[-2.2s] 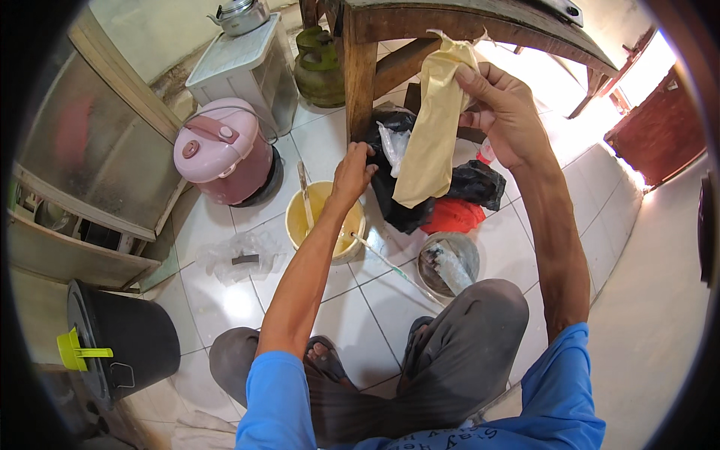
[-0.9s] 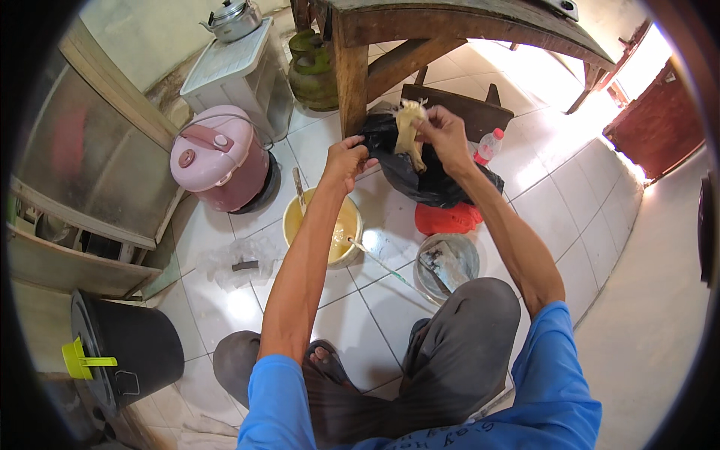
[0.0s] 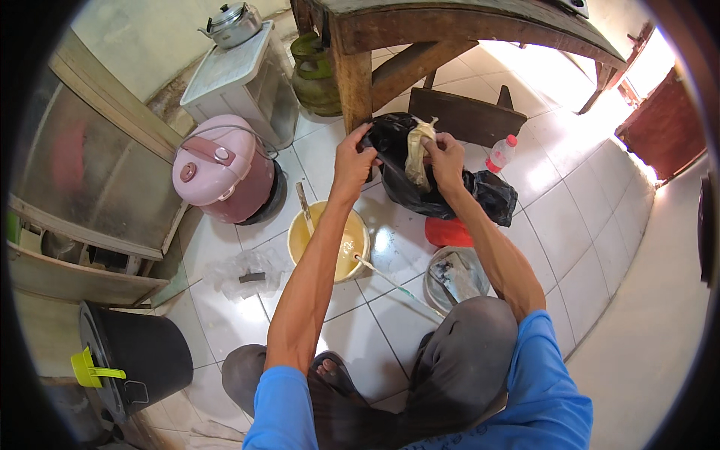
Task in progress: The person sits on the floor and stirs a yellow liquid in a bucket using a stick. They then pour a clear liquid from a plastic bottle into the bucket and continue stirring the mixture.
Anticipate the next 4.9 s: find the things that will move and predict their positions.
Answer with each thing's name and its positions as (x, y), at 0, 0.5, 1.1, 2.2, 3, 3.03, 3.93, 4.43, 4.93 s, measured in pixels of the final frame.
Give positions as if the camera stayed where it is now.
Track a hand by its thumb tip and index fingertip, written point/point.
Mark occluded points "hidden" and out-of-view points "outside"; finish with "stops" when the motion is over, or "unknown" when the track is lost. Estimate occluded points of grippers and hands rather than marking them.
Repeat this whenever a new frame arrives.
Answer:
paint-covered plastic pouch: (419, 153) (409, 155) (398, 158) stops
clear plastic bottle with red label: (501, 155) (501, 155) (501, 155) (525, 142) (315, 221) (313, 221) (357, 209) (401, 212) (408, 212)
red bottle cap: (512, 141) (512, 141) (512, 141) (545, 118) (275, 102) (257, 111) (230, 171) (259, 169) (265, 169)
left hand: (372, 153)/(369, 127) (368, 146)/(364, 129) (353, 156)/(361, 150) (342, 242)/(345, 227) (319, 145)/(319, 109) (300, 148)/(304, 112) (252, 161)/(249, 133) (285, 168)/(273, 139) (291, 172)/(276, 138)
right hand: (419, 143)/(421, 147) (406, 140)/(413, 142) (403, 167)/(404, 155) (540, 121)/(543, 112) (317, 222)/(321, 90) (315, 246)/(312, 117) (355, 241)/(356, 180) (416, 229)/(399, 189) (426, 223)/(410, 198)

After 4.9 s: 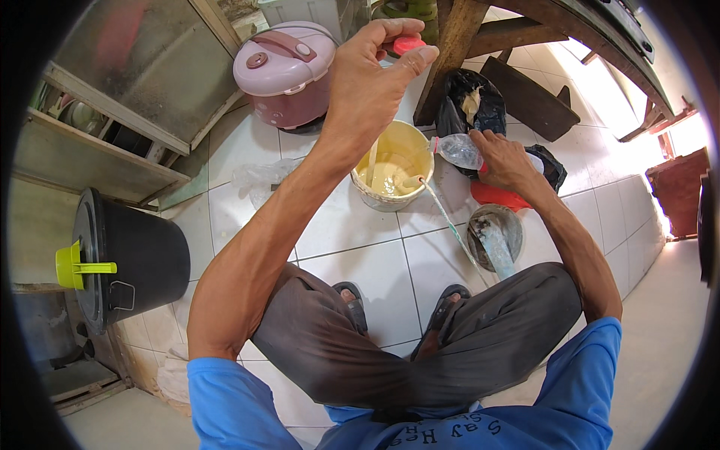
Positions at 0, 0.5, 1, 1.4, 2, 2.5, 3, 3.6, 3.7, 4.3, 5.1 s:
clear plastic bottle with red label: (472, 155) (481, 152) (486, 149) (487, 146) (476, 117) (416, 117) (416, 107) (583, 101) (585, 88) (564, 185) (497, 248)
red bottle cap: (408, 45) (405, 47) (404, 50) (405, 52) (396, 56) (387, 73) (421, 53) (535, 116) (547, 126) (590, 167) (529, 271)
left hand: (436, 56)/(419, 29) (432, 57)/(417, 32) (429, 59)/(415, 37) (428, 63)/(415, 40) (412, 66)/(403, 47) (377, 71)/(377, 68) (396, 52)/(400, 44) (592, 2)/outside (581, 9)/outside (411, 137)/(420, 124) (418, 185)/(435, 172)
right hand: (486, 171)/(479, 142) (493, 164)/(479, 131) (494, 157)/(479, 127) (493, 150)/(476, 123) (459, 130)/(430, 107) (423, 148)/(434, 103) (423, 138)/(438, 91) (598, 107)/(559, 68) (594, 93)/(574, 63) (555, 203)/(564, 169) (537, 255)/(524, 251)

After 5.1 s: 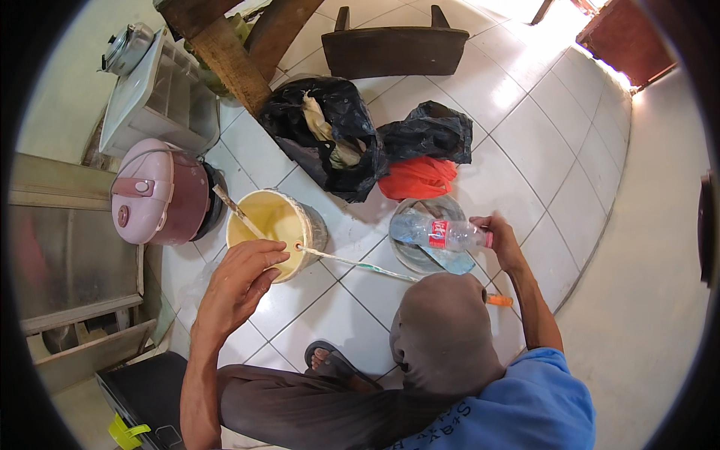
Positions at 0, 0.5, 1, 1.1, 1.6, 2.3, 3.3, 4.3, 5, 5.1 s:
clear plastic bottle with red label: (440, 234) (437, 235) (513, 178) (509, 155) (477, 113) stops
red bottle cap: (488, 240) (483, 249) (549, 206) (543, 182) (502, 132) stops
grey basin with trowel: (430, 234) (428, 233) (504, 178) (501, 152) (453, 104) stops
wooden stirring stick: (240, 214) (240, 214) (240, 214) (240, 214) (240, 214) (240, 214) (240, 214) (240, 214) (250, 224) (249, 230)
left hand: (278, 277)/(285, 256) (282, 283)/(287, 263) (287, 279)/(292, 262) (290, 278)/(296, 261) (287, 279)/(293, 261) (255, 281)/(259, 262) (251, 288)/(252, 281) (359, 376)/(362, 369) (352, 368)/(355, 363) (349, 370)/(351, 359)
right hand: (487, 221)/(473, 218) (461, 224)/(463, 229) (527, 197)/(524, 199) (523, 173)/(519, 175) (490, 89)/(495, 82) (417, 39)/(418, 32) (369, 245)/(366, 227) (288, 208)/(296, 187) (230, 219)/(244, 209) (231, 224)/(248, 212)

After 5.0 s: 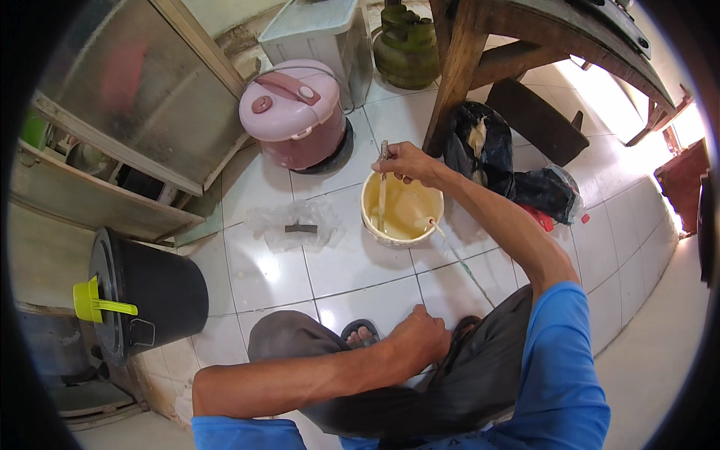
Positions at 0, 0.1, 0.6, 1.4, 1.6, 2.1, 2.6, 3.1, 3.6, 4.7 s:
wooden stirring stick: (382, 186) (379, 190) (400, 182) (402, 184) (416, 174) (411, 178) (421, 174) (406, 193) (413, 186) (412, 190)
long-handled paint roller: (464, 264) (464, 264) (464, 264) (464, 264) (463, 263) (462, 267) (428, 239) (381, 198) (340, 191) (337, 188)
left hand: (420, 346)/(424, 342) (415, 347)/(422, 338) (416, 345)/(427, 334) (460, 281)/(449, 281) (463, 257)/(464, 261) (450, 255)/(455, 259) (403, 210)/(411, 219) (364, 155)/(376, 169) (337, 159)/(352, 167) (342, 168)/(350, 177)
right hand: (372, 171)/(382, 172) (371, 175)/(385, 176) (394, 175)/(406, 178) (402, 168)/(415, 174) (407, 166)/(420, 169) (405, 173)/(418, 180) (410, 167)/(424, 171) (406, 177)/(417, 182) (414, 175)/(426, 175) (416, 186)/(421, 187)

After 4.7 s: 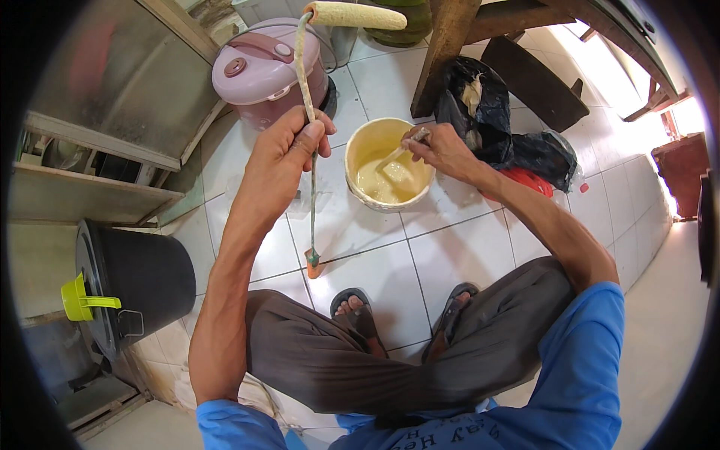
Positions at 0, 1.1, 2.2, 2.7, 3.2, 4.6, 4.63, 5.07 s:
wooden stirring stick: (402, 150) (398, 199) (402, 194) (406, 191) (411, 181) (410, 214) stops
long-handled paint roller: (313, 146) (320, 158) (319, 190) (320, 188) (319, 187) (324, 192) stops
yellow paint bucket: (389, 164) (388, 166) (392, 199) stops
left hand: (320, 124)/(330, 135) (333, 130)/(342, 142) (333, 166)/(336, 178) (332, 161)/(336, 174) (334, 163)/(336, 176) (342, 166)/(343, 180) stops
right hand: (406, 145)/(411, 147) (405, 208)/(403, 203) (408, 195)/(405, 189) (415, 191)/(409, 184) (414, 189)/(407, 184) (414, 213)/(408, 206) (411, 220)/(404, 213) (412, 220)/(404, 214)

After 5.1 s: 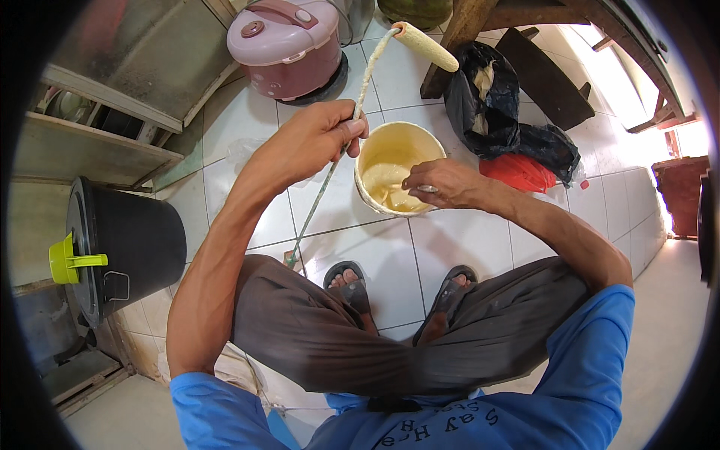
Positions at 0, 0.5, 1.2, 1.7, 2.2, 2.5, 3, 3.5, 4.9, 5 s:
wooden stirring stick: (412, 189) (411, 188) (422, 166) (425, 169) (415, 172) (415, 170) (421, 172) (413, 168) (421, 174) (412, 174)
long-handled paint roller: (342, 148) (343, 148) hidden hidden (345, 148) (344, 146) (345, 148) (344, 148) (323, 154) (325, 154)
right hand: (418, 192)/(411, 186) (415, 192)/(408, 184) (428, 167)/(425, 161) (429, 169)/(425, 162) (417, 172)/(418, 169) (419, 167)/(419, 165) (421, 166)/(421, 161) (419, 169)/(417, 165) stops

